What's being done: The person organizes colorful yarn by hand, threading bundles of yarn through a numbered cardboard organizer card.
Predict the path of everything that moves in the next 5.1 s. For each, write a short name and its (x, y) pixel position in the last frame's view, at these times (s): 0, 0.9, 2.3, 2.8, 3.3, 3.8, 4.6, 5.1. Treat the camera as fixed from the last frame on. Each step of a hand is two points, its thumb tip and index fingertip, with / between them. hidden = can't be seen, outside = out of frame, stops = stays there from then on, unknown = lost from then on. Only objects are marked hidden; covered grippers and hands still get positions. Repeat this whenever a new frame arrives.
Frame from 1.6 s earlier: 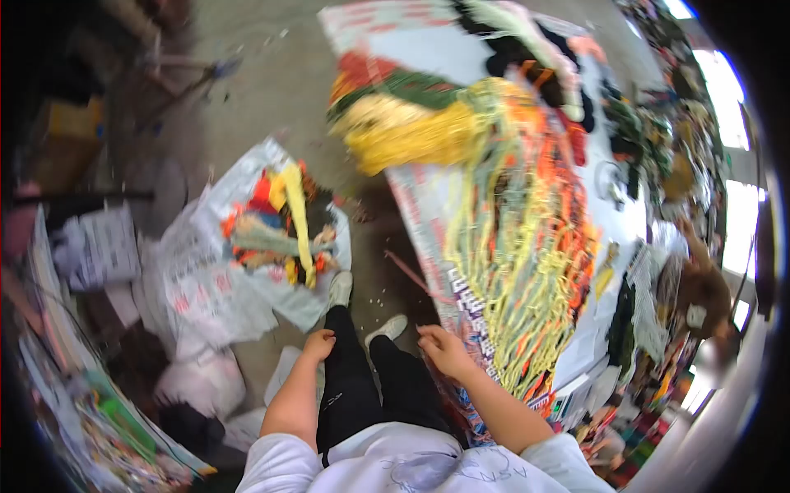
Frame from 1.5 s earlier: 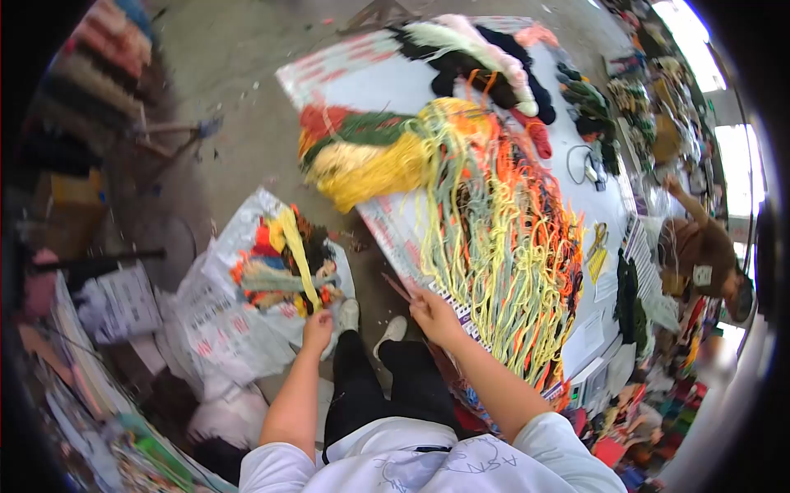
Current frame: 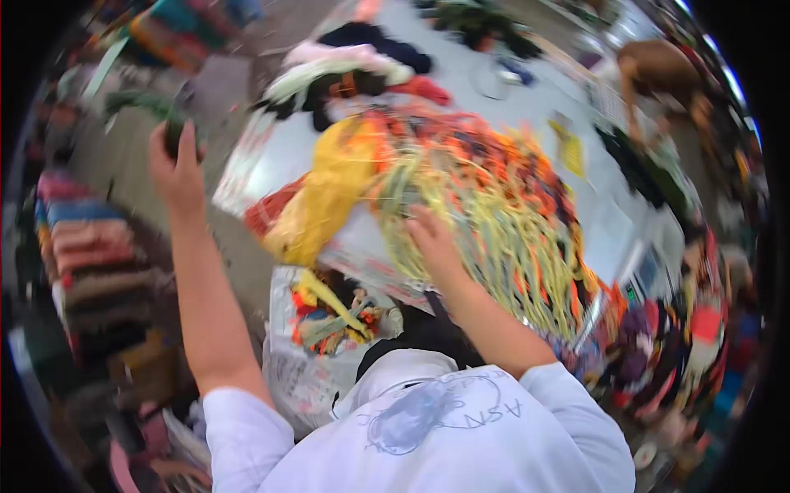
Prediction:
dark green yarn skein: (167, 121) (548, 377) (576, 403) (587, 380) (586, 382) (589, 379) (593, 370) (579, 380)
left hand: (190, 131)/(183, 126) (570, 422)/(571, 418) (604, 425)/(610, 420) (608, 399)/(613, 393) (607, 418)/(607, 395) (604, 404)/(610, 397) (605, 416)/(607, 401) (584, 423)/(594, 398)
right hand: (409, 224)/(409, 208) (564, 441)/(560, 430) (616, 429)/(622, 424) (627, 412)/(631, 409) (625, 399)/(620, 397) (629, 402)/(626, 401) (618, 403)/(620, 394) (619, 417)/(617, 405)

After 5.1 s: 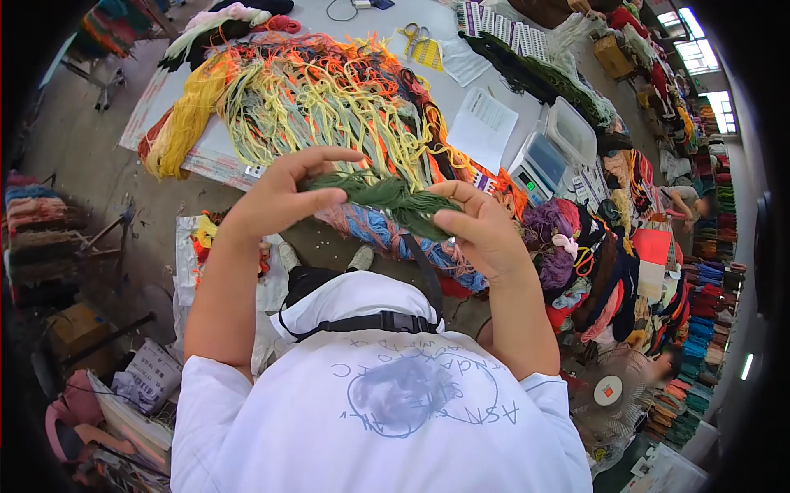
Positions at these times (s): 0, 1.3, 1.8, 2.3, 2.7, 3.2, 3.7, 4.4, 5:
dark green yarn skein: (389, 196) (357, 125) (378, 123) (367, 136) (46, 195) (61, 203) (180, 165) (188, 208) (197, 193)
left hand: (343, 196)/(359, 163) (341, 141)/(353, 133) (348, 155)/(354, 147) (378, 168)/(380, 161) unknown
right hand: (442, 209)/(435, 194) (391, 135)/(375, 118) (392, 160)/(386, 135) (385, 135)/(374, 114) (431, 71)/(412, 77) (294, 142)/(290, 148) (190, 169)/(193, 170) (259, 155)/(260, 155) (251, 157)/(264, 159)

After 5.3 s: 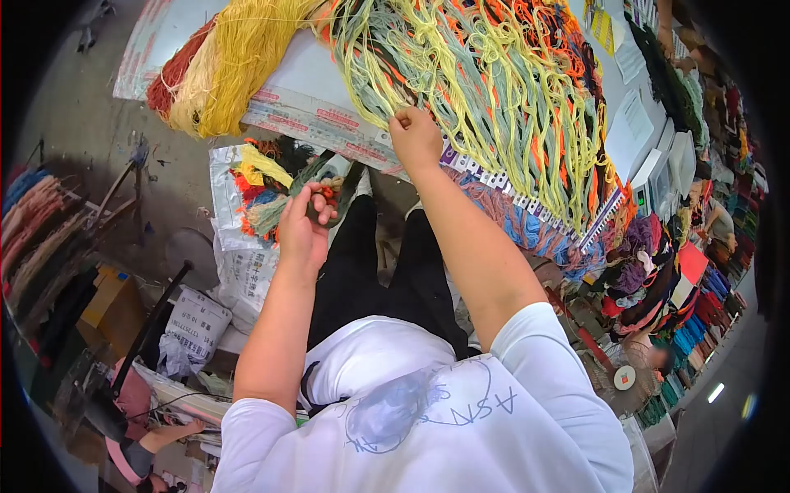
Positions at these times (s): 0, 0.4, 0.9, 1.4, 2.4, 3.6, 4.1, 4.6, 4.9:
dark green yarn skein: (316, 200) (307, 201) (304, 219) (262, 206) (456, 264) (423, 265) (415, 254) (230, 181) (164, 177)
dark green yarn strand: hidden hidden hidden hidden hidden (488, 363) (480, 344) (513, 241) hidden
left hand: (305, 187)/(317, 186) (295, 195)/(305, 192) (284, 205)/(294, 202) (258, 213)/(277, 205) (469, 287)/(485, 250) (463, 313)/(466, 233) (461, 305)/(462, 224) (193, 164)/(194, 183) (127, 169)/(133, 178)
right hand: (395, 121)/(398, 121) (397, 104)/(405, 112) (367, 117)/(369, 117) (393, 264)/(395, 262) (489, 295)/(475, 297) (471, 318)/(468, 312) (472, 302)/(474, 301) (616, 237)/(614, 245) (640, 267)/(639, 273)

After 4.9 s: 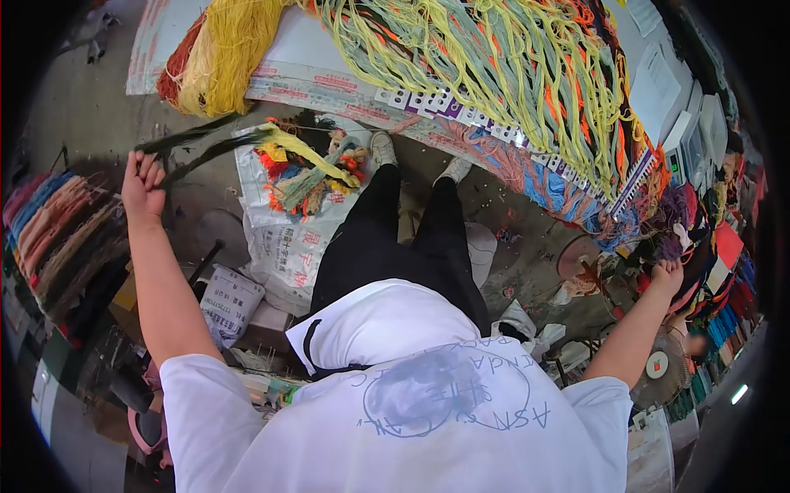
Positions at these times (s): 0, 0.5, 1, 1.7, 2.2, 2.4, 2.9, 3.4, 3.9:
dark green yarn skein: (173, 150) (178, 161) (124, 272) (350, 89) (361, 87) (309, 77) (356, 70) (182, 78) (303, 88)
dark green yarn strand: hidden hidden hidden (454, 86) (452, 90) (473, 95) (474, 97) (270, 55) (300, 50)
left hand: (138, 148)/(144, 154) (126, 181)/(131, 161) (97, 289)/(94, 260) (371, 94)/(370, 92) (378, 93)/(377, 97) (331, 77)/(337, 83) (381, 89)/(378, 81) (160, 43)/(160, 33) (290, 52)/(366, 38)
right hand: (675, 238)/(674, 244) (652, 157)/(650, 162) (644, 140)/(641, 141) (389, 94)/(394, 94) (391, 104)/(391, 98) (402, 104)/(404, 93) (391, 89)/(394, 81) (402, 89)/(405, 83) (332, 101)/(334, 102)

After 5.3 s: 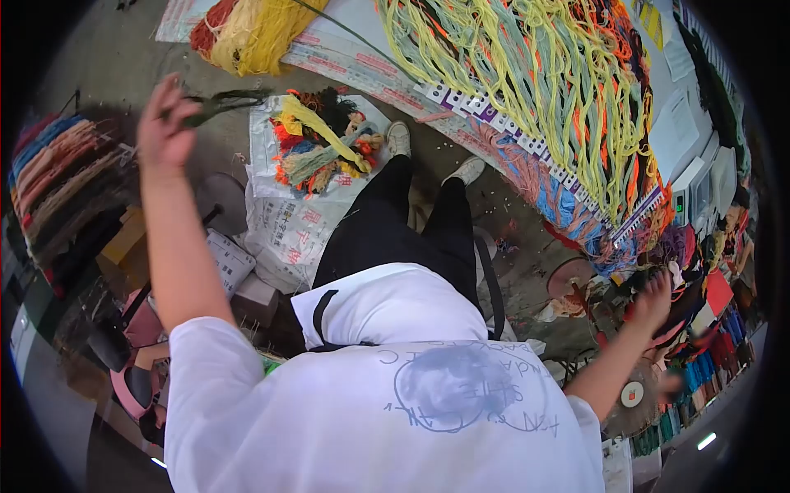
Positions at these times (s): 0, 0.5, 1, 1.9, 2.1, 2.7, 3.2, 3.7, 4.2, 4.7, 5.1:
dark green yarn skein: (204, 108) (379, 81) (413, 80) (403, 66) (315, 54) (430, 86) (442, 98) (445, 71) (337, 62) (260, 58) (405, 84)
dark green yarn strand: (630, 269) (514, 119) (517, 125) (441, 86) (366, 53) (344, 27) stops
dark green yarn strand: hidden hidden hidden hidden hidden hidden (480, 81) (508, 89) (527, 181) (534, 147) (537, 130)
left hand: (166, 86)/(175, 77) (422, 92)/(423, 86) (434, 95)/(433, 95) (431, 75)/(433, 78) (315, 21)/(324, 24) (441, 49)/(498, 61) (457, 44)/(514, 69) (503, 101)/(523, 95) (300, 27)/(292, 40) (302, 29)/(310, 28) (445, 99)/(447, 96)
right hand: (663, 279)/(663, 268) (447, 97)/(450, 99) (441, 106)/(442, 102) (459, 97)/(462, 88) (463, 96)/(464, 90) (444, 101)/(441, 93) (502, 111)/(487, 108) (532, 114)/(520, 104) (612, 223)/(608, 220) (641, 239)/(642, 226) (465, 103)/(467, 104)

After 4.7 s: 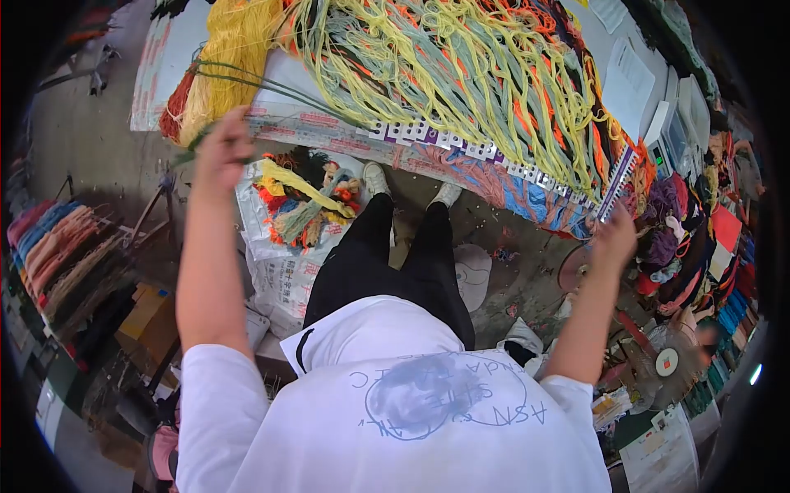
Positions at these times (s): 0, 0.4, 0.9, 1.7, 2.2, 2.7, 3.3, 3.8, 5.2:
dark green yarn skein: (210, 145) (346, 132) (366, 125) (369, 124) (265, 115) (313, 218) (604, 392) (647, 388) (666, 415)
dark green yarn strand: (471, 154) (478, 135) (472, 134) (396, 129) (321, 102) hidden hidden hidden hidden
left hand: (236, 112)/(244, 109) (384, 135)/(387, 131) (395, 131)/(393, 134) (394, 133)/(392, 136) (243, 66)/(246, 70) (340, 150)/(384, 107) (657, 389)/(666, 339) (678, 377)/(679, 338) (697, 414)/(702, 360)
right hand: (616, 207)/(615, 193) (403, 132)/(407, 133) (401, 142)/(399, 135) (407, 132)/(403, 127) (424, 114)/(414, 126) (458, 218)/(452, 196) (617, 380)/(615, 364) (659, 385)/(651, 379) (675, 408)/(666, 400)

